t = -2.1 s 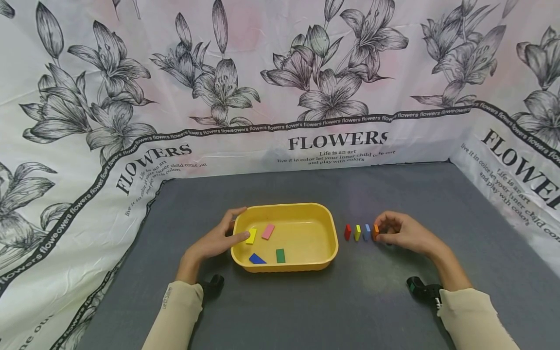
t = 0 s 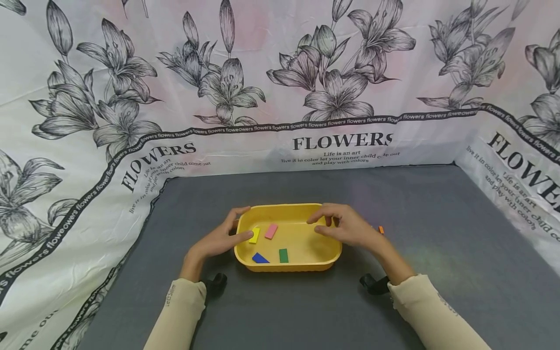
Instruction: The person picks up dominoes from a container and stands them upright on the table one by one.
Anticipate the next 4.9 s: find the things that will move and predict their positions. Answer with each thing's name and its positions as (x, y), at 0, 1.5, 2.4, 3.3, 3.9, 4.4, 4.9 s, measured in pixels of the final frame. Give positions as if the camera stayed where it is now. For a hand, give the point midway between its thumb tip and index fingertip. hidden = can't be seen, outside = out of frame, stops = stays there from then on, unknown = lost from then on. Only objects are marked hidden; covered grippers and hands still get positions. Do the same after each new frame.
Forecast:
green domino: (283, 256) (289, 251) (289, 251) (299, 226) (366, 199) (401, 212) (394, 226)
right hand: (316, 226) (292, 249) (293, 252) (303, 227) (370, 200) (402, 213) (396, 227)

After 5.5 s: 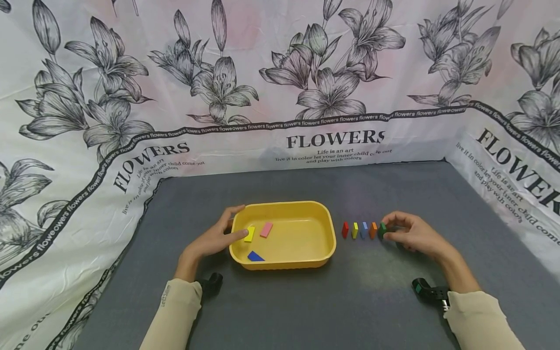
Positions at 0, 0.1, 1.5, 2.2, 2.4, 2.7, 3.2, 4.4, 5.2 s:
right hand: (384, 230) (385, 230) (384, 230) (379, 211) (364, 207) (337, 207) (299, 223) (266, 232) (267, 234)

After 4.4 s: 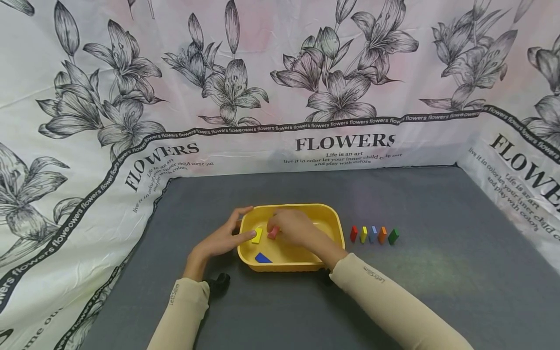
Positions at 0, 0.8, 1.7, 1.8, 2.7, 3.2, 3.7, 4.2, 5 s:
pink domino: (274, 233) (272, 234) (275, 238) (275, 237) (287, 227) (313, 218) (353, 208) (386, 208) (408, 224)
right hand: (274, 233) (275, 236) (277, 240) (277, 240) (288, 228) (315, 219) (357, 211) (387, 208) (409, 224)

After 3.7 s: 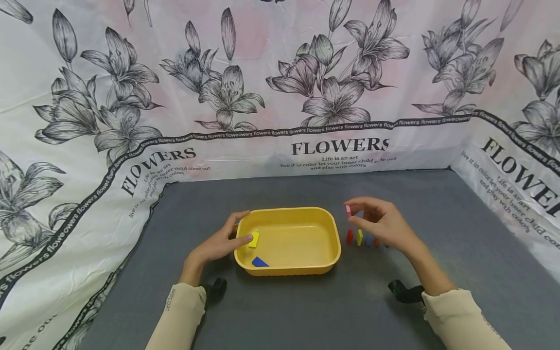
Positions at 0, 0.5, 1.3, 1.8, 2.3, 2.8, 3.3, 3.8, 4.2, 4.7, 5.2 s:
pink domino: (348, 211) (380, 210) (403, 226) (400, 237) stops
right hand: (352, 213) (381, 211) (404, 226) (399, 236) (399, 238) (398, 237) (399, 229) (374, 219) (343, 223) (318, 229) (299, 236)

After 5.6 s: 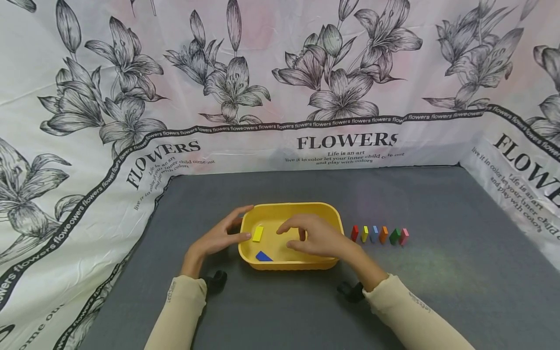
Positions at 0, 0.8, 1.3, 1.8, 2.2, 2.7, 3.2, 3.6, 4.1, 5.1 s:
dark blue domino: (263, 257) (261, 256) (260, 256) (263, 254) (268, 253) (284, 232) (308, 217) (347, 209) (403, 206) (414, 236)
right hand: (287, 239) (264, 255) (264, 256) (267, 254) (270, 252) (285, 233) (310, 218) (349, 210) (405, 206) (417, 233)

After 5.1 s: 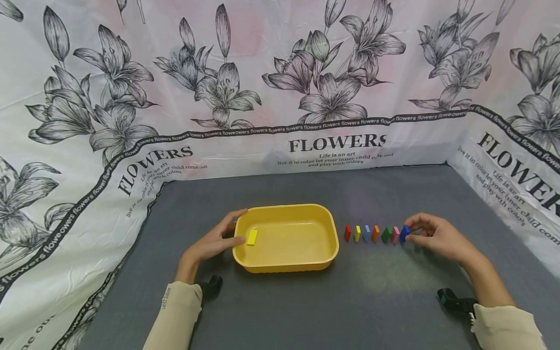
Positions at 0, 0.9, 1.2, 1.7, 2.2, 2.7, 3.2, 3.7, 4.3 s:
right hand: (407, 231) (406, 234) (406, 231) (389, 219) (345, 217) (316, 220) (288, 226) (269, 231) (258, 233)

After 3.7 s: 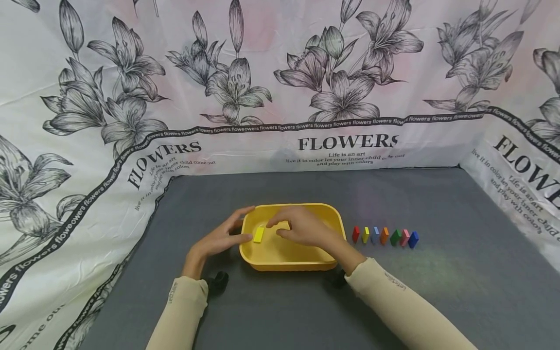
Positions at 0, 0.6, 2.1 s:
right hand: (277, 229) (265, 231) (264, 241)

